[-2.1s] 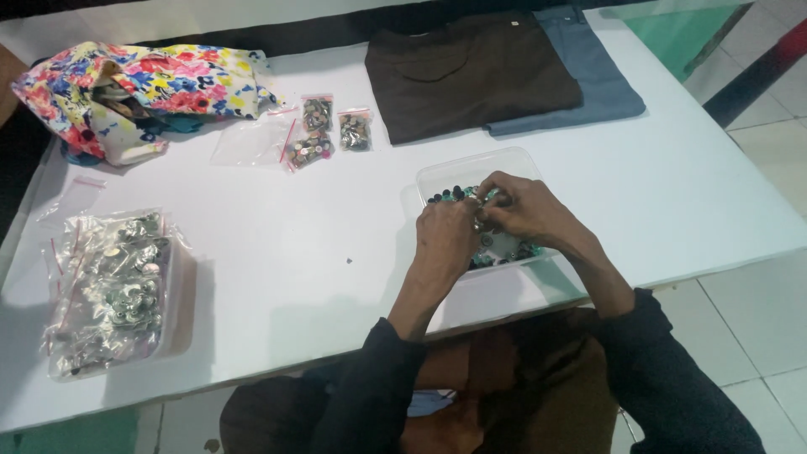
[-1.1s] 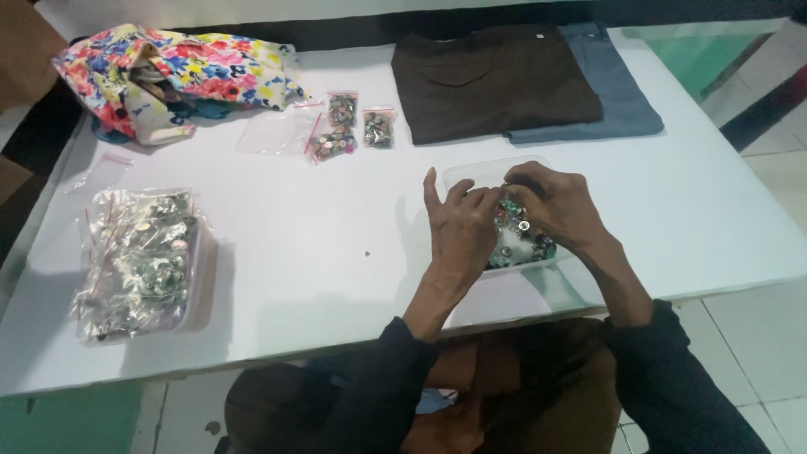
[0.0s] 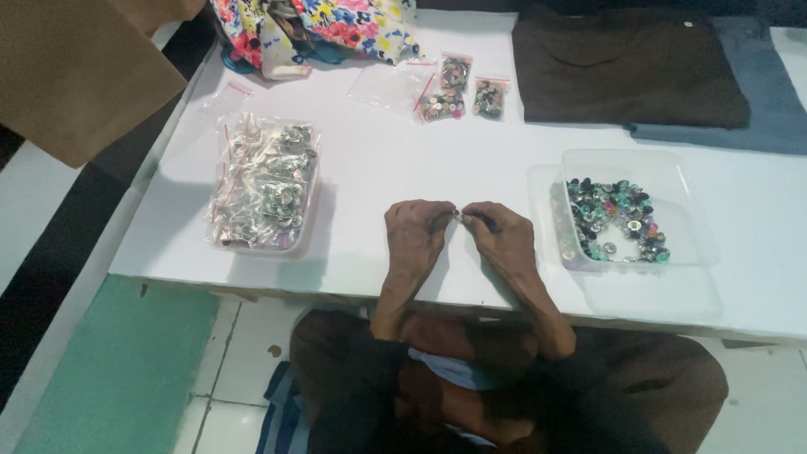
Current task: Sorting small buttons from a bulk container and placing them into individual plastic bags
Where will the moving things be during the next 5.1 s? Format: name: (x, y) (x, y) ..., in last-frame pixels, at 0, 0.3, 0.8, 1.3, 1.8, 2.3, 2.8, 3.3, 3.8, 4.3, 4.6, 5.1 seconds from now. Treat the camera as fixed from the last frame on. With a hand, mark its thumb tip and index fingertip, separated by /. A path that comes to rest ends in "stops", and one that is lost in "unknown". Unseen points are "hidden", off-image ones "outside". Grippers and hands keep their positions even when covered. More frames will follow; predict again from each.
clear plastic tub of loose buttons: (630, 211) (630, 211) (630, 211) (630, 211) (630, 211) (630, 211) (630, 211) (630, 211) (630, 211) (630, 211) (633, 208) (632, 227)
left hand: (447, 215)/(453, 208) (448, 217)/(453, 207) (449, 220)/(452, 205) (461, 214)/(456, 192) (585, 212)/(604, 202) (597, 206)/(611, 201) (593, 207)/(622, 175) (624, 205)/(628, 188) (618, 211)/(626, 207) (608, 187)/(614, 185) (603, 195)/(610, 187) (604, 210)/(605, 207)
right hand: (467, 216)/(464, 210) (468, 215)/(466, 207) (466, 218)/(469, 203) (506, 243)/(512, 224) (622, 218)/(618, 198) (661, 191)/(651, 184) (624, 207)/(617, 200) (649, 193)/(641, 194) (647, 205)/(640, 197) (641, 205)/(608, 192) (646, 216)/(634, 211) (620, 246)/(615, 244)

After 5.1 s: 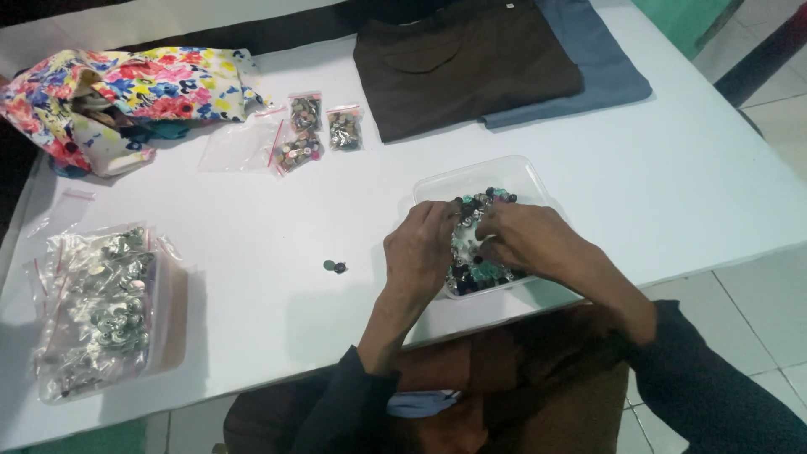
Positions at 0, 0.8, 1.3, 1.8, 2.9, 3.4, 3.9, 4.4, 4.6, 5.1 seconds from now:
grey metallic button: hidden hidden (310, 288) (316, 285) (328, 279) stops
left hand: (453, 219)/(455, 214) (444, 216)/(447, 216) (312, 288)/(308, 283) (319, 292)/(318, 277) (312, 294)/(302, 284) (456, 234)/(465, 228) (457, 230)/(473, 226) (445, 213)/(459, 193) (438, 216)/(455, 194) (451, 225)/(476, 212)
right hand: (486, 245)/(484, 242) (460, 216)/(455, 206) (340, 287)/(340, 285) (342, 279)/(346, 274) (331, 307)/(337, 287) (487, 276)/(477, 281) (527, 260)/(503, 267) (467, 252)/(459, 250) (482, 227)/(477, 222) (504, 240)/(493, 239)

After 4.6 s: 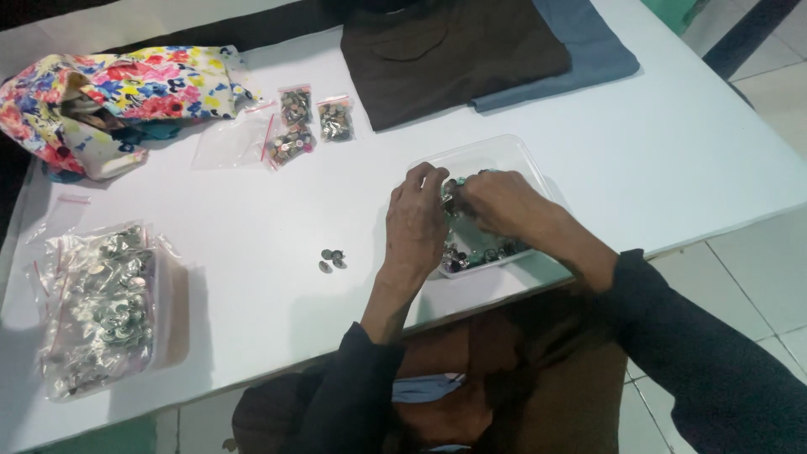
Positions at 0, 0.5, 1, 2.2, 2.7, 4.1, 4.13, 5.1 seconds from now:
left hand: (431, 198)/(447, 175) (445, 206)/(469, 193) (455, 210)/(472, 199) (450, 216)/(468, 195) (463, 210)/(472, 192) (467, 211)/(475, 203) (467, 211)/(475, 201) (360, 261)/(359, 271)
right hand: (476, 208)/(471, 203) (497, 218)/(487, 218) (517, 241)/(520, 248) (500, 211)/(489, 208) (480, 202)/(478, 195) (488, 203)/(475, 195) (487, 203)/(475, 194) (408, 270)/(380, 252)

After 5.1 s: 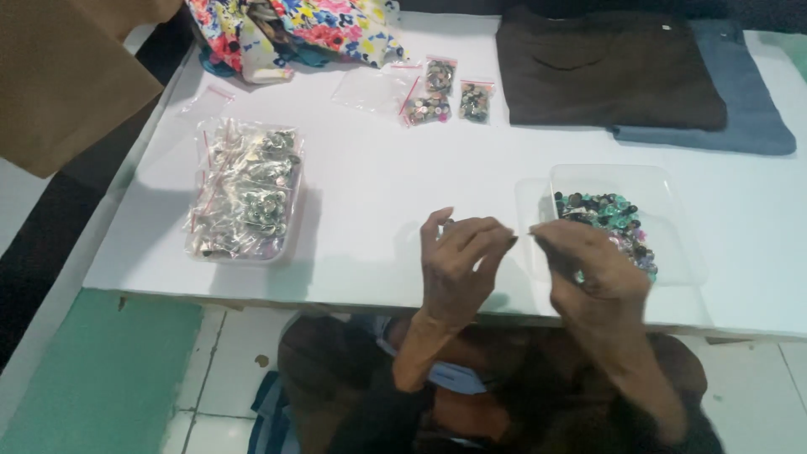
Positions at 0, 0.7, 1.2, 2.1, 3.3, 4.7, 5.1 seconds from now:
dark round button: (514, 237) (428, 237) (428, 239) (430, 238) (440, 239) stops
dark round button: (532, 232) (441, 241) (440, 241) (446, 240) (453, 242) stops
left hand: (509, 231)/(507, 240) (430, 243)/(431, 232) (430, 245)/(425, 241) (431, 243)/(425, 243) (584, 216)/(606, 207) (571, 231)/(608, 201) (587, 219)/(628, 199)
right hand: (551, 256)/(540, 228) (446, 244)/(450, 235) (447, 244)/(452, 236) (448, 245)/(454, 239) (624, 234)/(610, 233) (617, 238)/(610, 235) (616, 218)/(598, 215)

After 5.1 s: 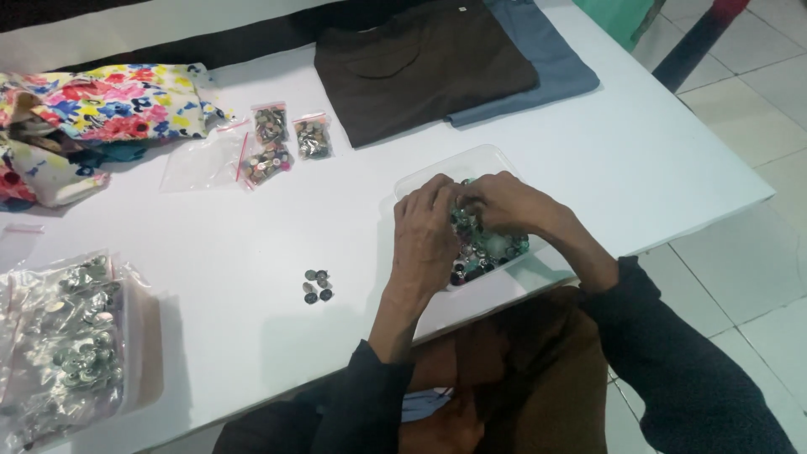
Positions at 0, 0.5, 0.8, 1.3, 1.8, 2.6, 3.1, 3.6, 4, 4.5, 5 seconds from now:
small metallic button: hidden hidden hidden hidden hidden hidden hidden hidden (436, 210) (312, 310) (297, 308)
small dark button: hidden hidden hidden hidden hidden hidden hidden (467, 189) (447, 210) (322, 304) (333, 291)
left hand: (441, 222)/(464, 192) (443, 230)/(453, 189) (444, 229)/(453, 191) (449, 230)/(452, 192) (452, 224)/(455, 192) (454, 219)/(460, 217) (454, 220)/(460, 218) (452, 221)/(458, 211) (438, 224)/(445, 225) (315, 313)/(311, 310) (315, 313)/(298, 296)
right hand: (470, 207)/(458, 208) (474, 180)/(464, 176) (475, 212)/(469, 207) (473, 206)/(465, 204) (473, 206)/(464, 205) (482, 195)/(473, 189) (474, 203)/(473, 200) (479, 186)/(470, 183) (460, 213)/(446, 201) (330, 308)/(323, 303) (325, 307)/(325, 270)

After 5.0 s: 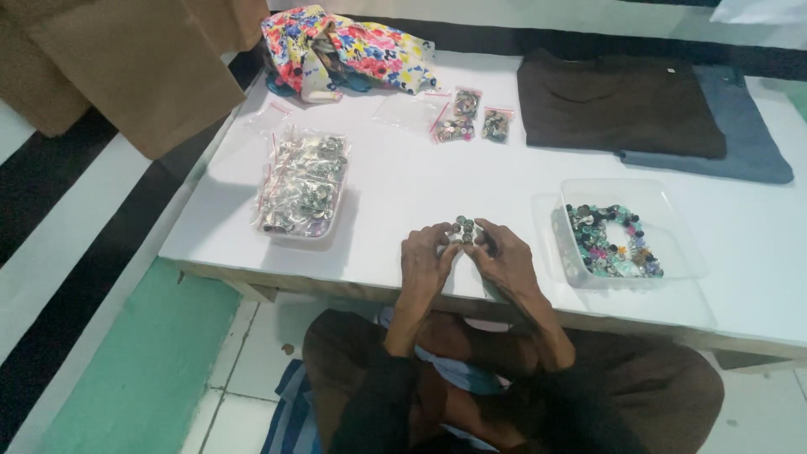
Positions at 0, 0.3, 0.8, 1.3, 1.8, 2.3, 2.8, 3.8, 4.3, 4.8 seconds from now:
left hand: (461, 244)/(453, 227) (458, 237)/(450, 223) (455, 239)/(454, 224) (454, 241)/(446, 216) (425, 214)/(428, 197) (400, 185)/(382, 157) (395, 187)/(377, 175) (397, 184)/(385, 164) (397, 180)/(381, 165) (423, 199)/(398, 181)
right hand: (467, 245)/(478, 219) (464, 238)/(472, 215) (464, 237)/(468, 214) (462, 237)/(471, 211) (459, 204)/(477, 192) (373, 153)/(361, 133) (352, 150)/(307, 120) (355, 157)/(345, 146) (350, 156)/(340, 145) (345, 152)/(331, 133)

